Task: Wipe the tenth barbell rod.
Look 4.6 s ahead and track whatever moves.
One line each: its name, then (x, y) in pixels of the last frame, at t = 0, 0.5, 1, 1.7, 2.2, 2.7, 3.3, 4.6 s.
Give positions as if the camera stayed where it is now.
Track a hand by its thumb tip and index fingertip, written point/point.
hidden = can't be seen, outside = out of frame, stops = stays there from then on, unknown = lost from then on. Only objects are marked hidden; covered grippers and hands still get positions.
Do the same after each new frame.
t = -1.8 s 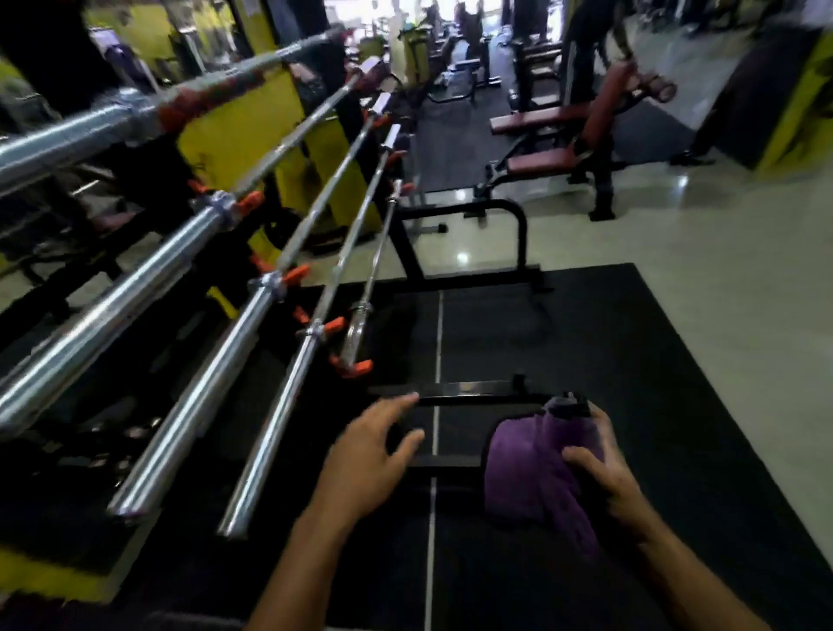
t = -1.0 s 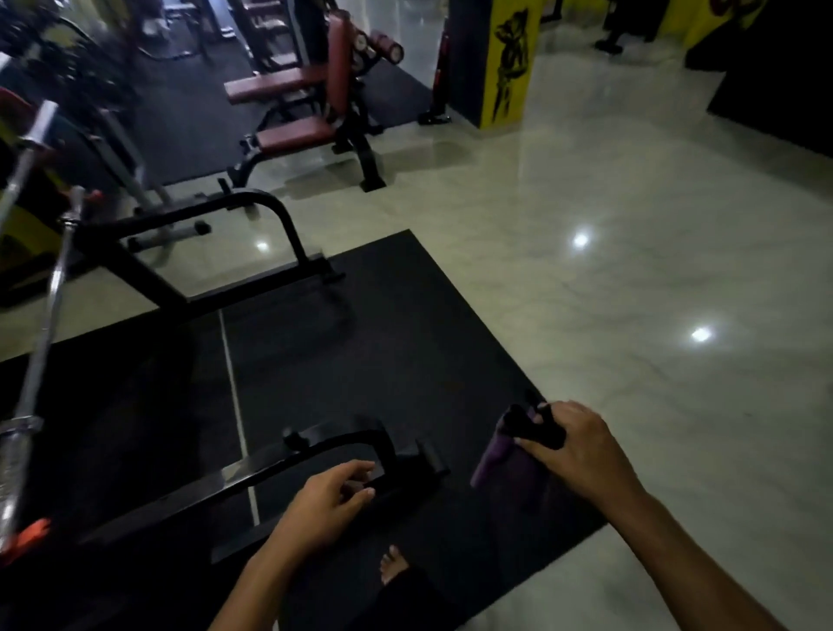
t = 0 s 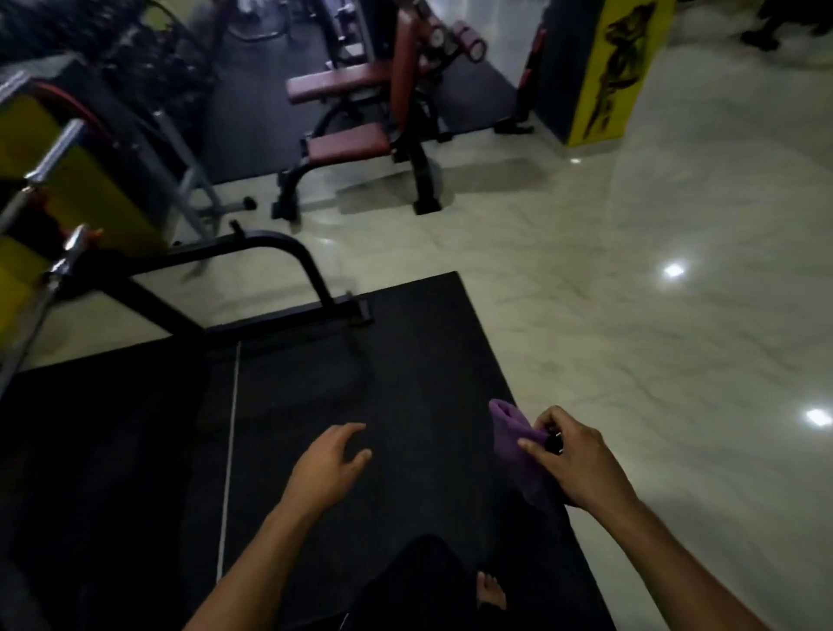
purple cleaning cloth: (522, 449) (388, 359) (244, 283) (140, 221) (84, 197) (68, 161) (90, 137) (66, 129)
left hand: (371, 450)/(366, 424) (295, 426)/(286, 415) (206, 359)/(192, 350) (121, 239)/(114, 238) (61, 210)/(56, 209) (49, 154)/(54, 155) (54, 141)/(56, 136) (49, 178)/(45, 166)
right hand: (520, 445)/(540, 441) (388, 357)/(393, 346) (258, 279)/(251, 268) (132, 205)/(127, 202) (97, 187)/(92, 181) (102, 153)/(113, 151) (91, 117)/(80, 127) (56, 135)/(62, 123)

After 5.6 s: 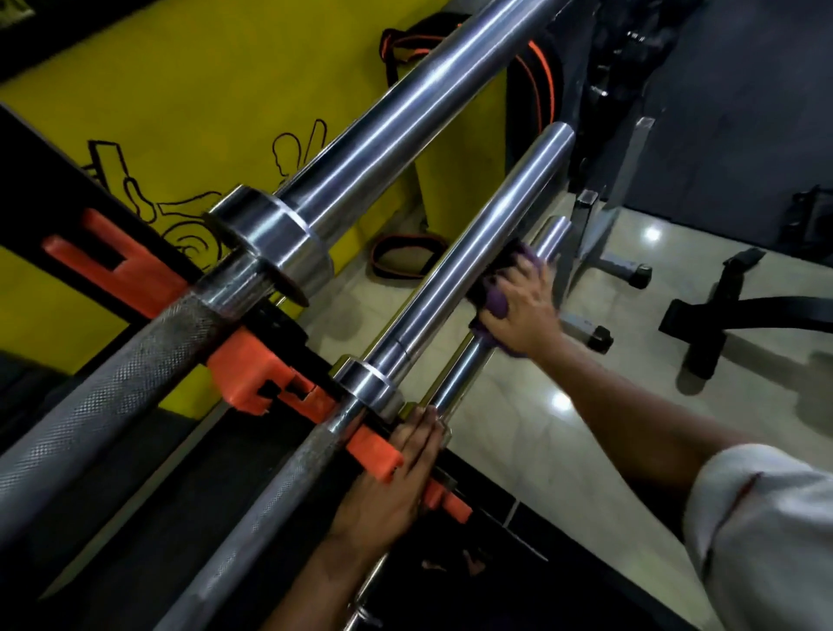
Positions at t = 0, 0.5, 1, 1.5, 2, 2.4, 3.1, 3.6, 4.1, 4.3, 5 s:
purple cleaning cloth: (501, 293) (493, 305) (483, 319) (440, 373) (441, 387) (441, 377) (442, 396) (505, 438) (506, 483) (515, 518) (576, 464)

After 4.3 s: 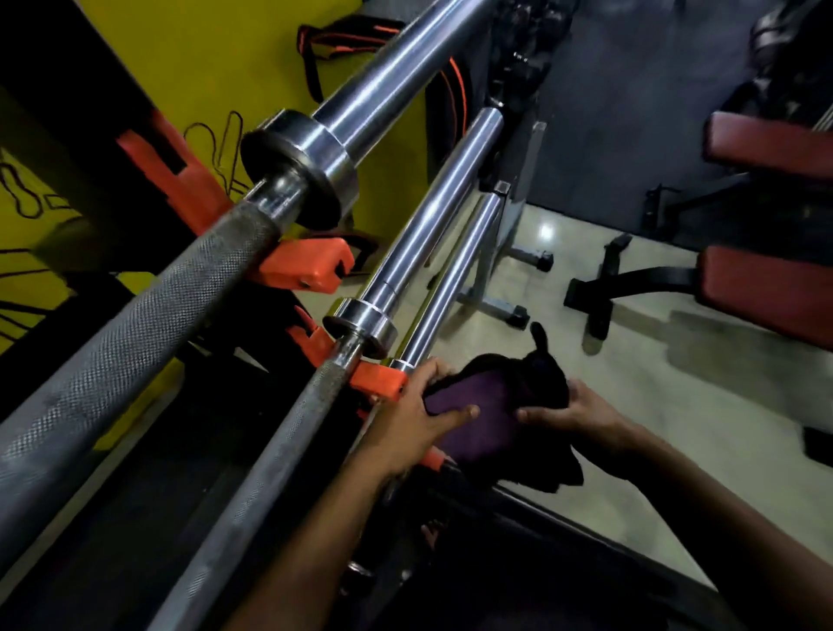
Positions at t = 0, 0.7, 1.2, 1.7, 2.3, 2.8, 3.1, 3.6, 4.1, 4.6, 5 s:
purple cleaning cloth: (501, 416) (536, 376) (513, 282) (485, 224) (478, 238) (460, 274) (474, 252) (461, 272) (436, 334) (466, 271) (433, 333)
left hand: (481, 411)/(461, 376) (531, 303)/(541, 234) (467, 197)/(481, 152) (460, 198)/(478, 154) (471, 192)/(479, 141) (471, 194)/(477, 140) (471, 196)/(478, 143) (452, 227)/(452, 176) (448, 228)/(447, 178) (451, 224)/(452, 173) (452, 224)/(452, 171)
right hand: (516, 421)/(505, 390) (559, 339)/(530, 345) (546, 251)/(514, 254) (514, 184)/(480, 197) (504, 196)/(468, 216) (484, 228)/(457, 244) (494, 215)/(467, 230) (484, 233)/(459, 247) (448, 293)/(434, 303) (484, 236)/(456, 252) (456, 286)/(437, 301)

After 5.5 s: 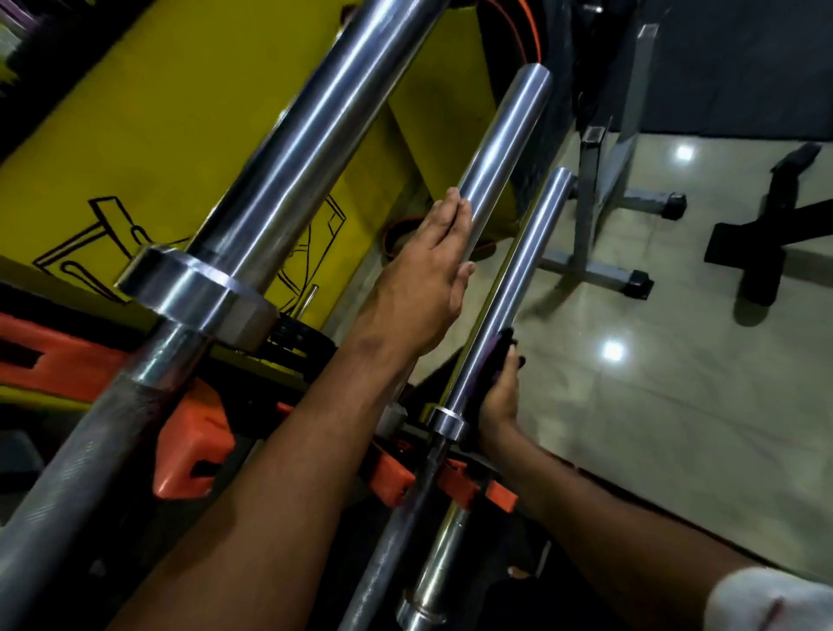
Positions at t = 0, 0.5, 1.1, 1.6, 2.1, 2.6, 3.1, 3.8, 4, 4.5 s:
purple cleaning cloth: (489, 380) (490, 420) (469, 425) (472, 499) (472, 478) (485, 514) (486, 510) (458, 515) (432, 509) outside
left hand: (470, 262)/(462, 198) (418, 410)/(411, 345) (387, 589)/(376, 541) (392, 584)/(364, 538) (386, 585)/(368, 534) (378, 590)/(361, 537) (383, 591)/(361, 541) outside/(363, 570) outside outside
right hand: (506, 336)/(483, 348) (471, 418)/(479, 381) (427, 417)/(430, 406) (469, 424)/(442, 447) (451, 490)/(438, 448) (430, 502)/(445, 499) (445, 467)/(453, 472) (425, 500)/(424, 472) (417, 512)/(417, 466) outside/(340, 598)

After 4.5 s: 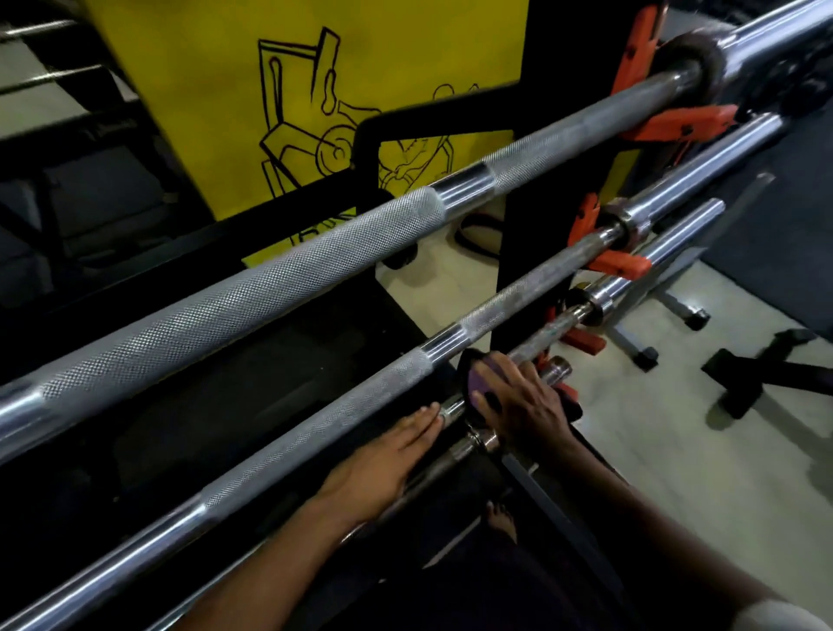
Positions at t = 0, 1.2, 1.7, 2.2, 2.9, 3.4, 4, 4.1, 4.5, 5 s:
purple cleaning cloth: (489, 386) (562, 337) (541, 421) (510, 381) (490, 413) (510, 443) (552, 461) (540, 457) (471, 403) (466, 412)
left hand: (395, 462)/(441, 413) (399, 459)/(441, 411) (405, 458)/(443, 411) (395, 460)/(444, 410) (392, 459)/(441, 409) (466, 474)/(464, 426) (492, 439)/(496, 422) (497, 448)/(497, 432) (359, 518)/(311, 513) (234, 551)/(176, 578)
right hand: (479, 391)/(483, 363) (543, 328)/(545, 318) (573, 405)/(562, 398) (533, 362)/(499, 351) (519, 356)/(484, 366) (548, 422)/(516, 407) (532, 450)/(486, 424) (517, 488)/(464, 449) (518, 420)/(462, 394) (460, 447)/(413, 399)

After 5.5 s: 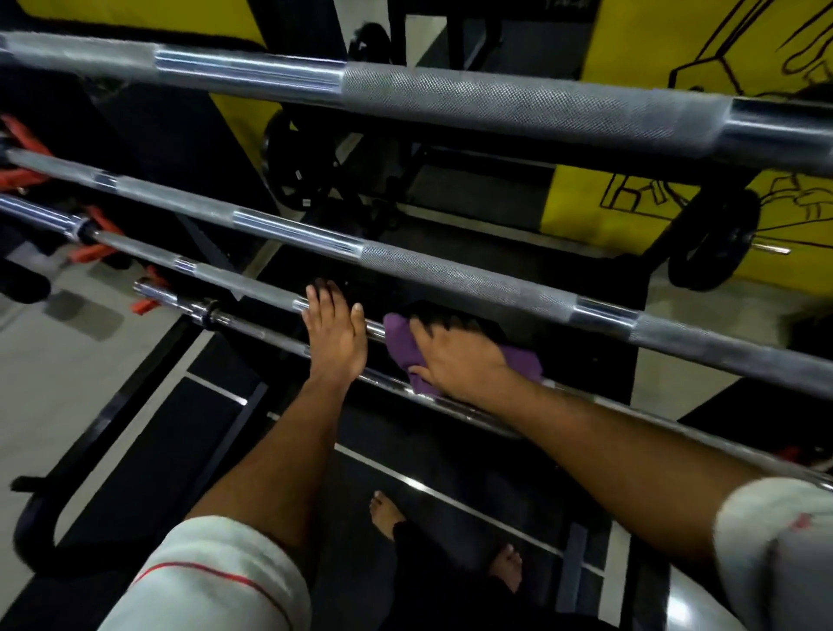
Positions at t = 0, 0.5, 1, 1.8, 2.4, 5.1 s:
purple cleaning cloth: (442, 354) (566, 401) (447, 359) (469, 457) (400, 440) (529, 376)
left hand: (353, 308)/(330, 289) (353, 308)/(331, 290) (353, 309)/(330, 288) (445, 453)/(445, 378) (390, 437)/(402, 404) (325, 322)/(353, 308)
right hand: (411, 369)/(417, 316) (537, 411)/(537, 356) (411, 368)/(425, 325) (455, 433)/(441, 422) (409, 453)/(410, 425) (581, 391)/(550, 364)

